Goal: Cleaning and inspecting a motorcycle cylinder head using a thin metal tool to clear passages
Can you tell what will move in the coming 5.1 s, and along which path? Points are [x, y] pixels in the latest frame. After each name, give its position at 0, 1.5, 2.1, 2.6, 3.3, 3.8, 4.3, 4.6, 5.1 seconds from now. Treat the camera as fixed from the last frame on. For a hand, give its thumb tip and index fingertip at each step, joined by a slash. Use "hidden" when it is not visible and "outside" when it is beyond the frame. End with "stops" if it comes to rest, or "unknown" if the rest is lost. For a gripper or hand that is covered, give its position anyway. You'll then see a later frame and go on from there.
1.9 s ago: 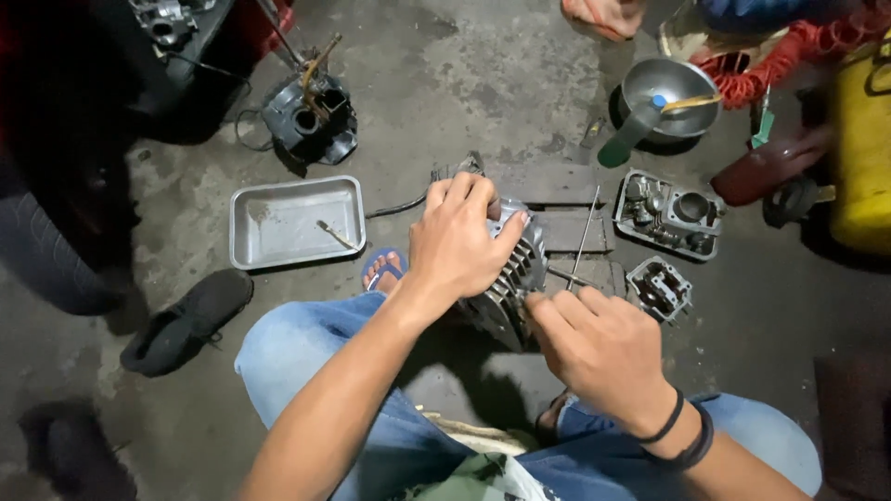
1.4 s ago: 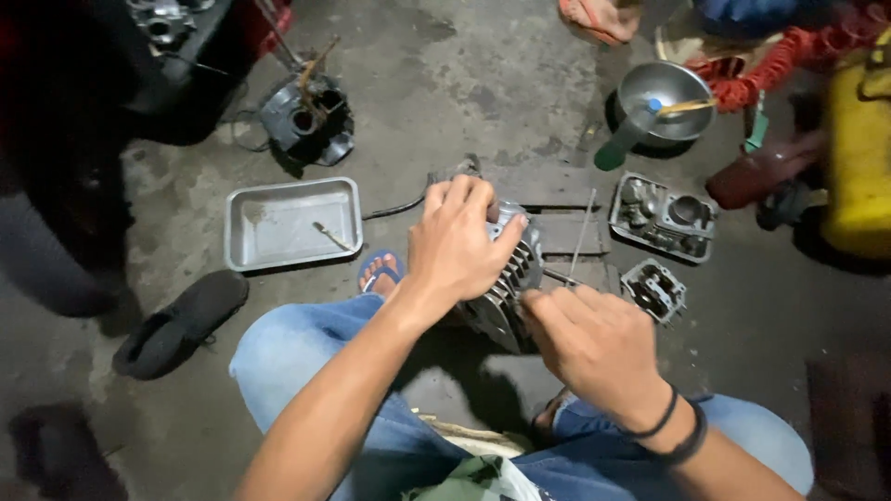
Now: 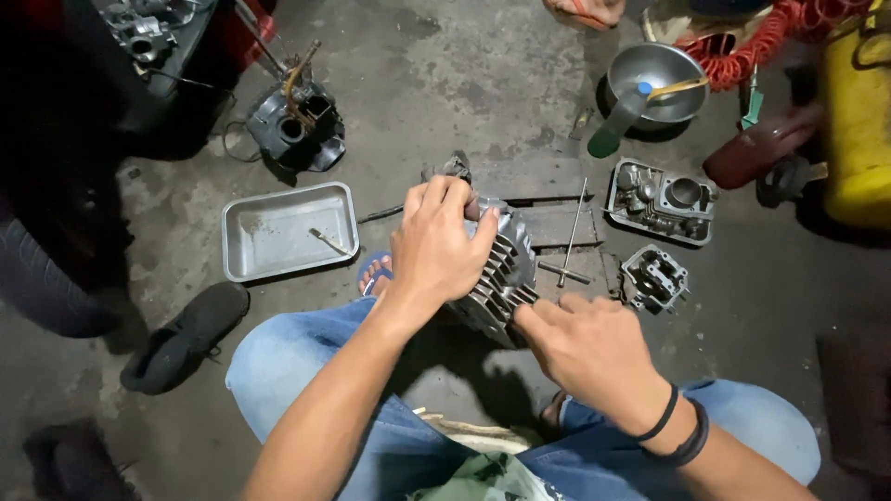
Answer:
left hand: [491, 216]/[469, 214] [482, 223]/[464, 221] [496, 229]/[473, 233] [495, 231]/[472, 234] [491, 227]/[469, 231] [496, 229]/[474, 229] [499, 227]/[473, 229] [502, 234]/[475, 235] [494, 233]/[475, 228]
right hand: [538, 323]/[537, 319] [538, 329]/[536, 326] [546, 310]/[540, 319] [537, 321]/[539, 325] [529, 317]/[527, 316] [533, 309]/[528, 308] [528, 307]/[526, 308] [528, 319]/[533, 323] [541, 337]/[541, 333]

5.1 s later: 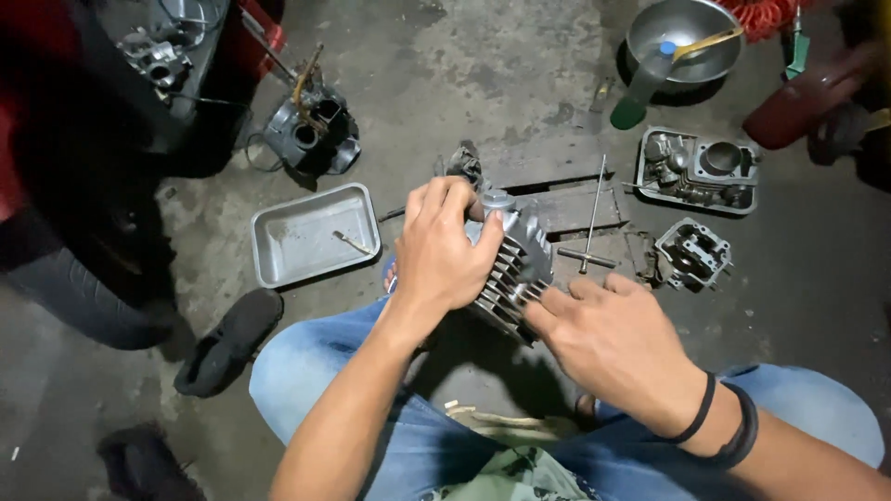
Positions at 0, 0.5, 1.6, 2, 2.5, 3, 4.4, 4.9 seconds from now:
finned metal cylinder head: [501, 263] [514, 263] [520, 259] [524, 253] [510, 249] [497, 248] [493, 227] [507, 234]
thin metal pick tool: hidden hidden [584, 292] [593, 272] [564, 274] [559, 266] [535, 269] [544, 276]
left hand: [494, 218]/[474, 215] [500, 220]/[481, 218] [505, 222]/[487, 215] [504, 216]/[484, 209] [473, 216]/[453, 218] [444, 218]/[433, 225] [464, 201]/[451, 199] [502, 198]/[480, 203]
right hand: [554, 324]/[553, 320] [563, 328]/[569, 318] [610, 293]/[594, 293] [613, 277]/[596, 283] [585, 285]/[573, 281] [577, 274]/[569, 271] [556, 278]/[554, 266] [557, 277]/[551, 272]

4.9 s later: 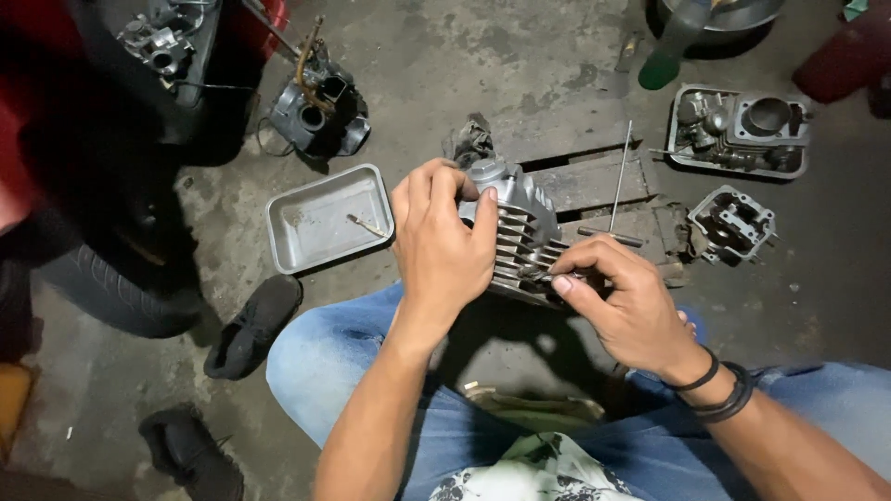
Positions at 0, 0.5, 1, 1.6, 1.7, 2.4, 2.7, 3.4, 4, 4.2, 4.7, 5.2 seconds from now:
finned metal cylinder head: [501, 234] [510, 237] [511, 242] [497, 248] [499, 248] [507, 260] stops
thin metal pick tool: [544, 277] [550, 285] [549, 292] [567, 318] [570, 318] [586, 325] [566, 323] [567, 320] [558, 320] [564, 326] stops
left hand: [494, 193]/[471, 200] [497, 193]/[473, 199] [500, 201]/[476, 205] [526, 227]/[504, 206] [528, 232]/[507, 209] [525, 201]/[522, 193] stops
right hand: [559, 279]/[552, 272] [560, 285]/[560, 278] [560, 294]/[565, 284] [573, 327]/[576, 320] [572, 326]/[578, 323] [580, 332]/[583, 328] [577, 332]/[575, 327] [577, 329]/[583, 332] [570, 329]/[571, 327] [580, 334]/[580, 334] [583, 332]/[575, 344] [582, 334]/[576, 344]

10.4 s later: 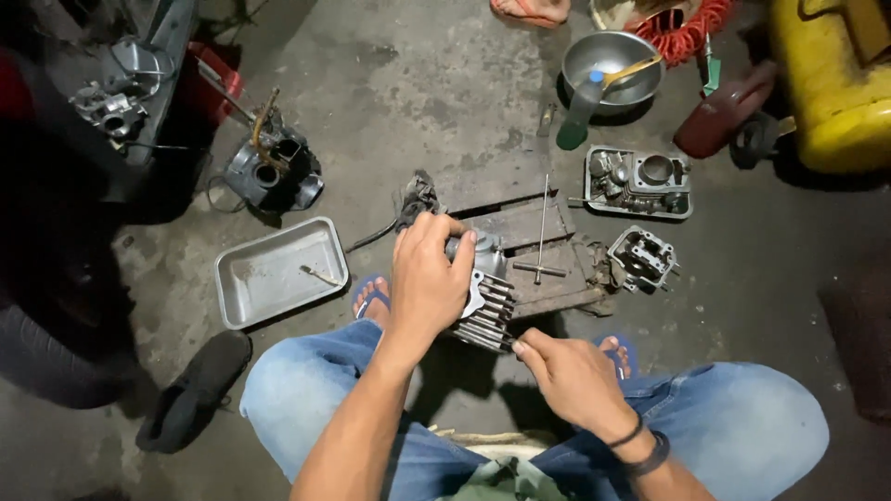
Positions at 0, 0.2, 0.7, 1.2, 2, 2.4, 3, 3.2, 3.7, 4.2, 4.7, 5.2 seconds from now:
thin metal pick tool: [510, 341] [508, 340] [515, 339] [511, 341] [510, 340] [510, 340] [511, 337] [511, 337] [510, 337] [513, 335] [517, 333] [535, 332]
right hand: [526, 348]/[529, 358] [525, 349]/[529, 352] [531, 345]/[542, 352] [524, 349]/[537, 360] [525, 350]/[522, 356] [526, 347]/[535, 359] [526, 343]/[531, 355] [525, 342]/[518, 357] [525, 342]/[536, 350] [529, 340]/[538, 354] [529, 335]/[534, 358] [539, 341]/[542, 331]

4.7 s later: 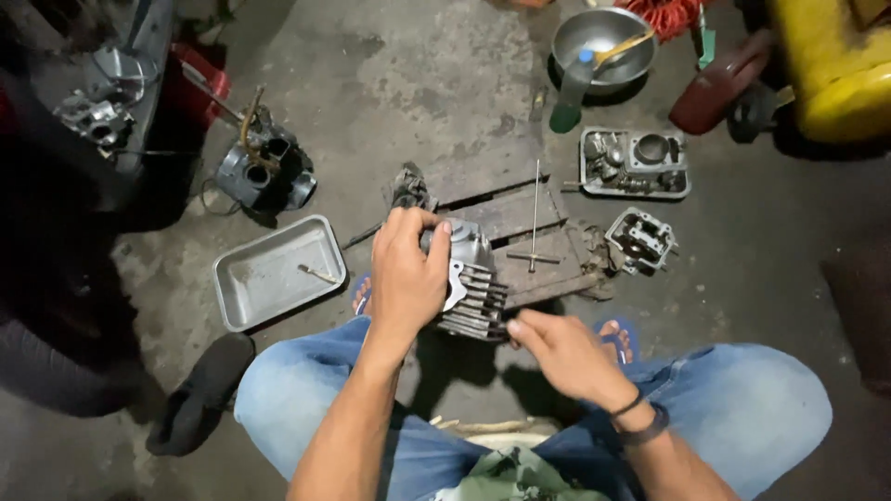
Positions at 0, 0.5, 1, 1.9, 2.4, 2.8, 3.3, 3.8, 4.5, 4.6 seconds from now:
right hand: [517, 326]/[524, 349] [526, 331]/[530, 321] [529, 339]/[534, 338] [525, 315]/[524, 306] [531, 326]/[530, 343] [529, 316]/[531, 334] [522, 337]/[520, 346] [521, 335]/[530, 341] [517, 338]/[518, 353] [523, 331]/[511, 352]

